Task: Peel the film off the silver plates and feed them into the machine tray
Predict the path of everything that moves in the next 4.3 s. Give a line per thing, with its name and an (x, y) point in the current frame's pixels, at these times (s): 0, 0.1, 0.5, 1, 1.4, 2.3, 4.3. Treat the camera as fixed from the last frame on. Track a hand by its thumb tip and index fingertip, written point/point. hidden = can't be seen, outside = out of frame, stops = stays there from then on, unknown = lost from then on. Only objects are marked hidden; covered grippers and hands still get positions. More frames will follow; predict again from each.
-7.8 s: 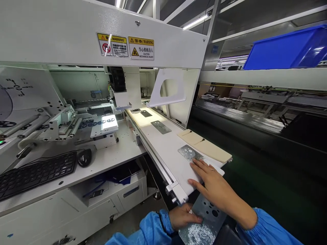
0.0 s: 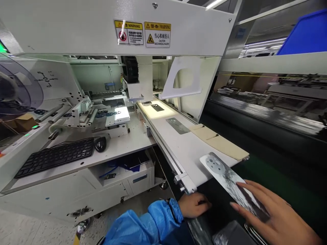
silver phone back plate: hidden (225, 174) (219, 164) (221, 163) (218, 158) (209, 151) (248, 158)

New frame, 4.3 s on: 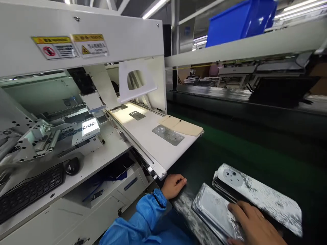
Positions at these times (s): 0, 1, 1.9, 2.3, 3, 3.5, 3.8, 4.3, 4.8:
small bunch of silver plates: (217, 210) (221, 212) (194, 186) (190, 185) (190, 183) (189, 178) (189, 177) (190, 178) (186, 177)
left hand: (185, 179)/(185, 185) (187, 179)/(186, 185) (191, 191)/(193, 194) (192, 189)/(194, 183) (194, 185)/(197, 183) (193, 185)/(196, 177) (191, 182)/(196, 177) (193, 184)/(195, 174) (189, 178)/(195, 173)

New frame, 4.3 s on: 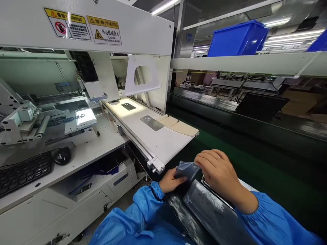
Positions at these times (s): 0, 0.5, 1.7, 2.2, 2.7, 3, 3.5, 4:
clear plastic film: (187, 167) (182, 167) (188, 162) (206, 154) (223, 183) (218, 185) (217, 185) hidden
right hand: (199, 160)/(195, 164) (194, 167)/(188, 166) (195, 157)/(193, 161) (223, 144)/(221, 141) (198, 164)/(198, 164) (194, 165)/(199, 170) (194, 166)/(199, 169) (199, 166)/(194, 170)

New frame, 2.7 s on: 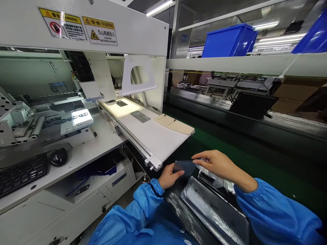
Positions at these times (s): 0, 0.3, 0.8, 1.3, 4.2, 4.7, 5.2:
small bunch of silver plates: (184, 169) (184, 171) (184, 170) (184, 169) (175, 162) (183, 180) (217, 185)
left hand: (186, 171)/(185, 166) (185, 173)/(186, 168) (186, 173)/(186, 170) (186, 173)/(186, 166) (181, 173)/(175, 168) (194, 186)/(192, 179) (192, 177)/(187, 158)

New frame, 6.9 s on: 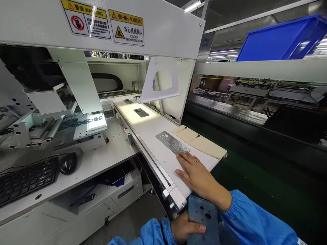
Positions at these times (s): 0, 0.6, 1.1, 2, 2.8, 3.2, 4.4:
small bunch of silver plates: (203, 222) (201, 220) (201, 219) (201, 218) (200, 219) (206, 239) outside
silver phone back plate: (173, 144) hidden hidden (173, 139) (172, 138) (168, 137) (168, 137)
left hand: (205, 231)/(211, 219) (203, 228)/(208, 216) (203, 228)/(208, 215) (202, 228)/(205, 213) (202, 230)/(205, 213) (206, 230)/(214, 225) outside/(232, 230)

